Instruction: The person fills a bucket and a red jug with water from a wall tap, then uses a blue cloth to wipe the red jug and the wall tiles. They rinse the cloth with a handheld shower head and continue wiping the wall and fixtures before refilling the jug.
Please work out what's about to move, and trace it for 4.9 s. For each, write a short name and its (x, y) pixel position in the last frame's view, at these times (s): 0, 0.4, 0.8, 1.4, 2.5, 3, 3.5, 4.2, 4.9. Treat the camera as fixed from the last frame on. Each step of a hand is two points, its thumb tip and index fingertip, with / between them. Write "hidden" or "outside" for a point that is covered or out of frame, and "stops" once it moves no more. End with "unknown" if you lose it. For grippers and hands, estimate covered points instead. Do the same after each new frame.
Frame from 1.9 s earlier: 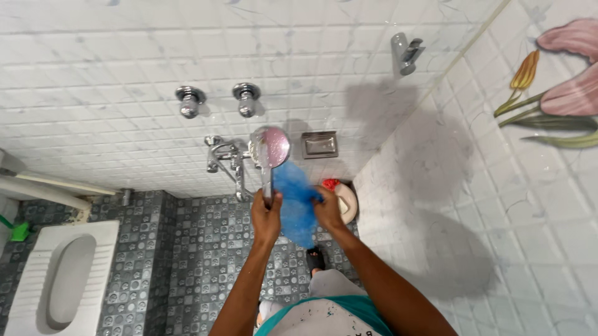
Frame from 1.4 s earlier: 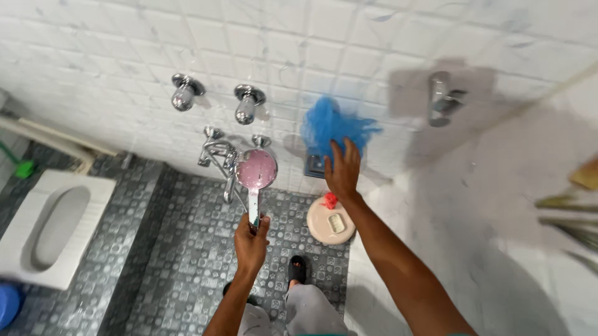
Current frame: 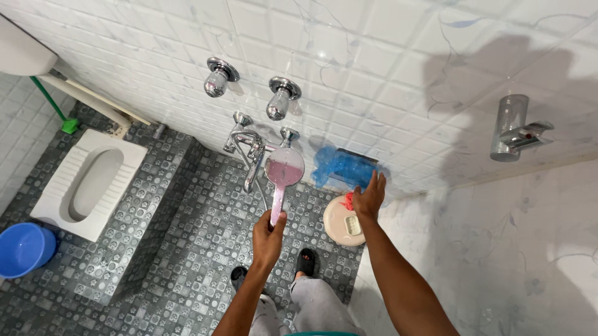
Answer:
chrome handheld shower head with hose: (282, 177) (274, 187) (266, 194) (244, 152) (172, 186) (193, 195) (205, 194) (189, 182) (161, 172)
left hand: (285, 212)/(286, 221) (281, 223)/(272, 219) (274, 216)/(265, 214) (236, 193)/(255, 195) (192, 170)/(190, 172) (132, 167)/(152, 163) (221, 187)/(208, 159) (220, 182)/(215, 176) (193, 182)/(186, 183)
right hand: (355, 184)/(376, 169) (269, 179)/(277, 161) (255, 157)/(265, 158) (246, 169)/(240, 155) (219, 208)/(226, 211) (235, 201)/(240, 230) (245, 209)/(241, 235) (236, 214)/(235, 209) (224, 212)/(219, 211)

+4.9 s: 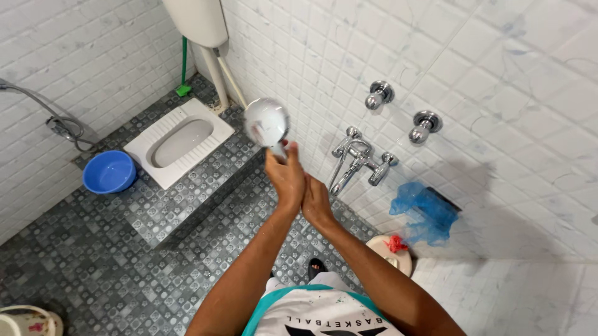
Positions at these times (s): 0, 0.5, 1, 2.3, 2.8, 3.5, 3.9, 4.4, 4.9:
chrome handheld shower head with hose: (270, 131) (281, 177) (288, 172) (288, 177) (289, 147) (289, 158) (310, 153) (277, 176) (271, 165)
left hand: (291, 145)/(282, 146) (287, 141)/(273, 132) (289, 137)/(274, 119) (291, 159)/(287, 134) (279, 113)/(284, 119) (277, 136)/(270, 124) (212, 124)/(216, 118) (268, 138)/(261, 130) (251, 132)/(259, 144)
right hand: (303, 178)/(292, 179) (303, 190)/(295, 209) (310, 184)/(299, 208) (302, 194)/(297, 210) (313, 186)/(298, 204) (307, 179)/(295, 200) (335, 174)/(320, 193) (299, 191)/(296, 207) (297, 192)/(296, 209)

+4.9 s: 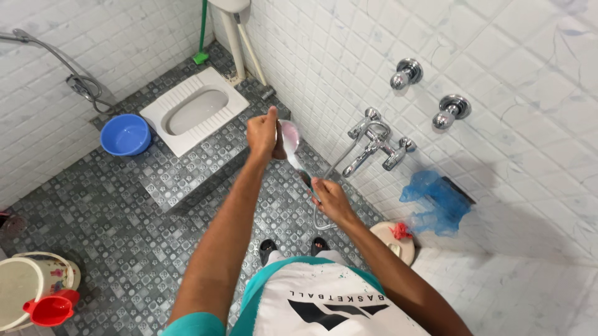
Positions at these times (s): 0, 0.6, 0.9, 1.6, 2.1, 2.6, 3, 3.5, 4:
chrome handheld shower head with hose: (291, 149) (288, 149) (299, 151) (330, 105) (284, 79) (245, 55) (203, 43) (256, 67) (288, 95)
left hand: (272, 114)/(280, 127) (290, 109)/(287, 122) (293, 113)/(291, 113) (323, 156)/(313, 143) (292, 126)/(307, 144) (268, 113)/(287, 133) (232, 97)/(252, 117) (280, 126)/(283, 132) (311, 157)/(316, 143)
right hand: (315, 179)/(313, 197) (314, 179)/(312, 197) (319, 170)/(307, 188) (340, 145)/(317, 140) (314, 182)/(322, 149) (317, 172)/(316, 184) (311, 188)/(319, 197) (333, 132)/(330, 156) (327, 122)/(324, 155)

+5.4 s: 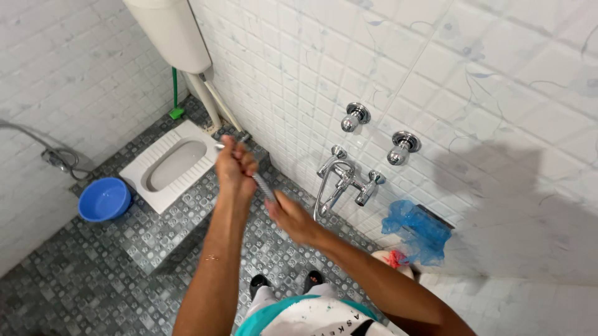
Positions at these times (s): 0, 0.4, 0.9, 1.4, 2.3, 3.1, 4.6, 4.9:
chrome handheld shower head with hose: (260, 182) (260, 211) (250, 180) (254, 182) (287, 182) (269, 161) (254, 168) (249, 145)
left hand: (222, 134)/(232, 142) (238, 137)/(253, 145) (222, 127)/(236, 137) (234, 121)/(248, 131) (233, 121)/(253, 134) (232, 135)/(252, 133) (239, 165)/(263, 171) (252, 168)/(263, 179)
right hand: (279, 201)/(277, 212) (286, 192)/(280, 199) (271, 201)/(271, 206) (279, 208)/(282, 211) (323, 200)/(327, 201) (279, 182)/(289, 195) (262, 196)/(269, 220) (267, 222)/(265, 224)

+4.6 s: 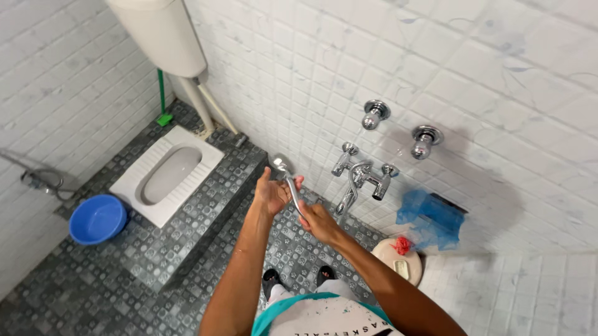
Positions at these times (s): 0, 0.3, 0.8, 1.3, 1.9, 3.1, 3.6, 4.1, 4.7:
chrome handheld shower head with hose: (285, 173) (277, 148) (358, 179) (424, 233) outside outside outside hidden hidden
left hand: (262, 170)/(285, 173) (277, 172)/(290, 182) (341, 233)/(344, 210) (417, 217)/(419, 216) (555, 168)/(567, 180) (414, 199)/(420, 204) (361, 216)/(359, 216) (401, 208)/(400, 201) (404, 204)/(402, 201)
right hand: (299, 201)/(308, 225) (305, 227)/(300, 228) (354, 202)/(344, 196) (456, 255)/(454, 262) outside outside (408, 252)/(399, 250) (386, 245)/(375, 238) (375, 234)/(367, 229)

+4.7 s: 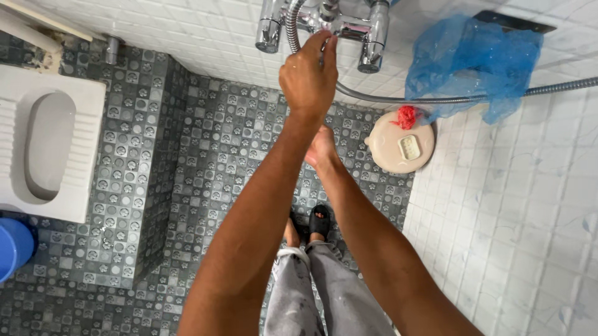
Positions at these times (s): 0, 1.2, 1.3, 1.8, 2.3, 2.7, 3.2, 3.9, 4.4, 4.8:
left hand: (331, 39)/(327, 36) (310, 111)/(295, 85) (286, 166)/(273, 149) outside outside outside outside outside outside outside
right hand: (310, 117)/(296, 116) (312, 146)/(298, 144) (317, 160)/(306, 160) (272, 224)/(269, 234) outside outside outside outside outside outside

